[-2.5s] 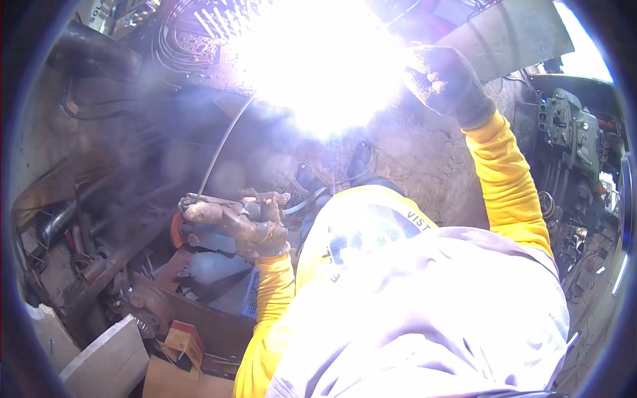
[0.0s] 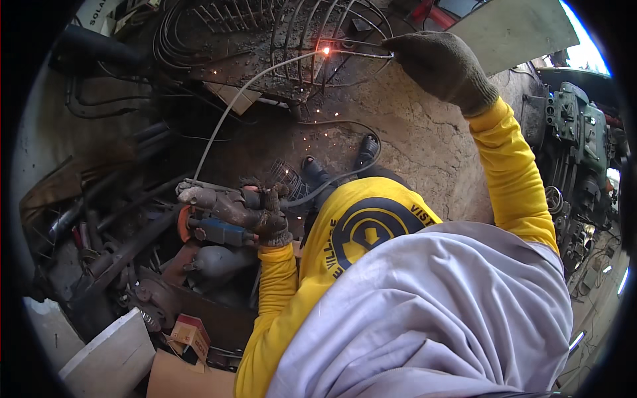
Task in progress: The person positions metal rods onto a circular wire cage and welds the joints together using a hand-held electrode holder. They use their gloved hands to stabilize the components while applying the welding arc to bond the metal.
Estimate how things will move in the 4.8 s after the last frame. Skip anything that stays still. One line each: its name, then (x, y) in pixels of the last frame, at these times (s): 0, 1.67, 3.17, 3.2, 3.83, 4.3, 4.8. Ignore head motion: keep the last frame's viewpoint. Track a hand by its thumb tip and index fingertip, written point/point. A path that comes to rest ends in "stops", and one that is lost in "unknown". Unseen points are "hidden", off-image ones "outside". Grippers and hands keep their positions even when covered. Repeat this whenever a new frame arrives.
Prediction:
electrode holder with bent welding electrode: (227, 203) (225, 200) (221, 215) (220, 215) (221, 217) (223, 213) (220, 217)
short straight metal rod: (362, 54) (364, 54) (366, 60) (366, 61) (363, 56) (364, 53) (353, 72)
left hand: (271, 192)/(258, 180) (259, 192)/(257, 182) (245, 211)/(238, 203) (245, 213)/(245, 202) (262, 195)/(251, 192) (267, 195)/(253, 194) (261, 195)/(249, 194)
right hand: (404, 55)/(387, 43) (403, 55)/(386, 41) (396, 63)/(386, 49) (395, 62)/(385, 49) (393, 52)/(383, 42) (394, 49)/(381, 41) (399, 83)/(386, 72)

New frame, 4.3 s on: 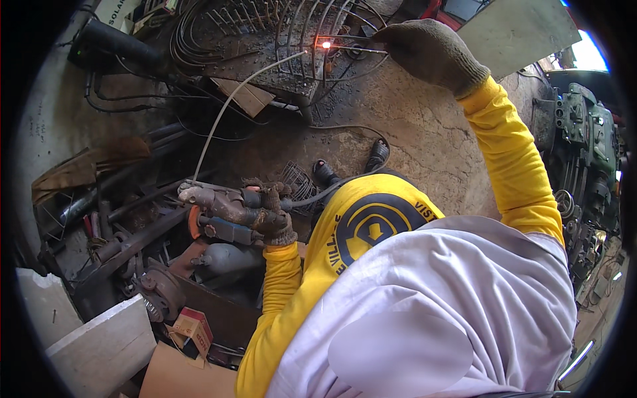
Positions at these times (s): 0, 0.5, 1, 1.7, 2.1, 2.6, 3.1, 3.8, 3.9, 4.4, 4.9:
electrode holder with bent welding electrode: (228, 202) (225, 207) (224, 206) (223, 202) (222, 199) (228, 161) (224, 173) (224, 179) stops
short straight metal rod: (361, 49) (350, 65) (341, 69) (339, 72) (335, 74) (293, 131) (304, 159) (303, 166) stops
left hand: (271, 187)/(259, 186) (266, 187)/(255, 186) (266, 190)/(255, 189) (264, 187)/(252, 186) (249, 180)/(245, 181) (274, 165)/(262, 159) (262, 163)/(251, 153) (263, 171)/(250, 160) (264, 170)/(251, 160) (263, 170)/(252, 162) (267, 170)/(254, 164)
right hand: (389, 43)/(377, 36) (394, 73)/(381, 64) (383, 83)/(377, 78) (382, 84)/(372, 74) (379, 92)/(368, 81) (339, 144)/(327, 131) (342, 92)/(342, 66) (333, 86)/(340, 80) (334, 86)/(341, 80) (330, 83)/(340, 78) (326, 86)/(343, 78)

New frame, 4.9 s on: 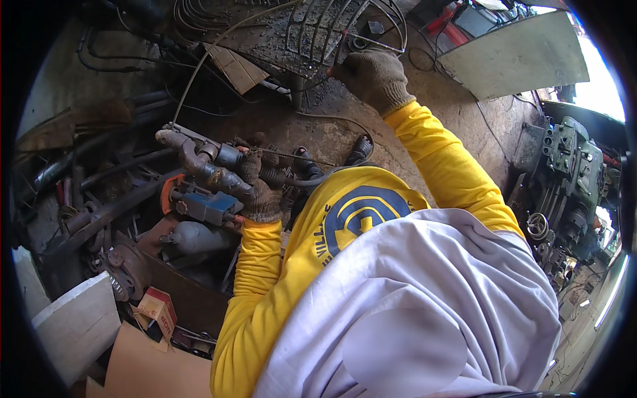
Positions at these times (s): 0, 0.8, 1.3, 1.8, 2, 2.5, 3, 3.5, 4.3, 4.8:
electrode holder with bent welding electrode: (208, 159) (212, 152) (269, 183) (341, 38) outside outside outside outside outside outside
short straight metal rod: (294, 156) (291, 133) (406, 14) hidden hidden hidden hidden hidden hidden hidden
round wire cage: (343, 28) (303, 23) stops
left hand: (252, 152)/(239, 144) (280, 150)/(257, 124) (332, 147)/(307, 141) (401, 51)/(378, 41) (441, 10)/outside outside (409, 64)/(396, 64) (400, 63)/(389, 64) (402, 70)/(391, 72) (405, 77)/(391, 80)
right hand: (330, 74)/(348, 70) (344, 146)/(336, 146) (430, 42)/(420, 45) outside (458, 35)/(437, 12) outside outside outside outside unknown

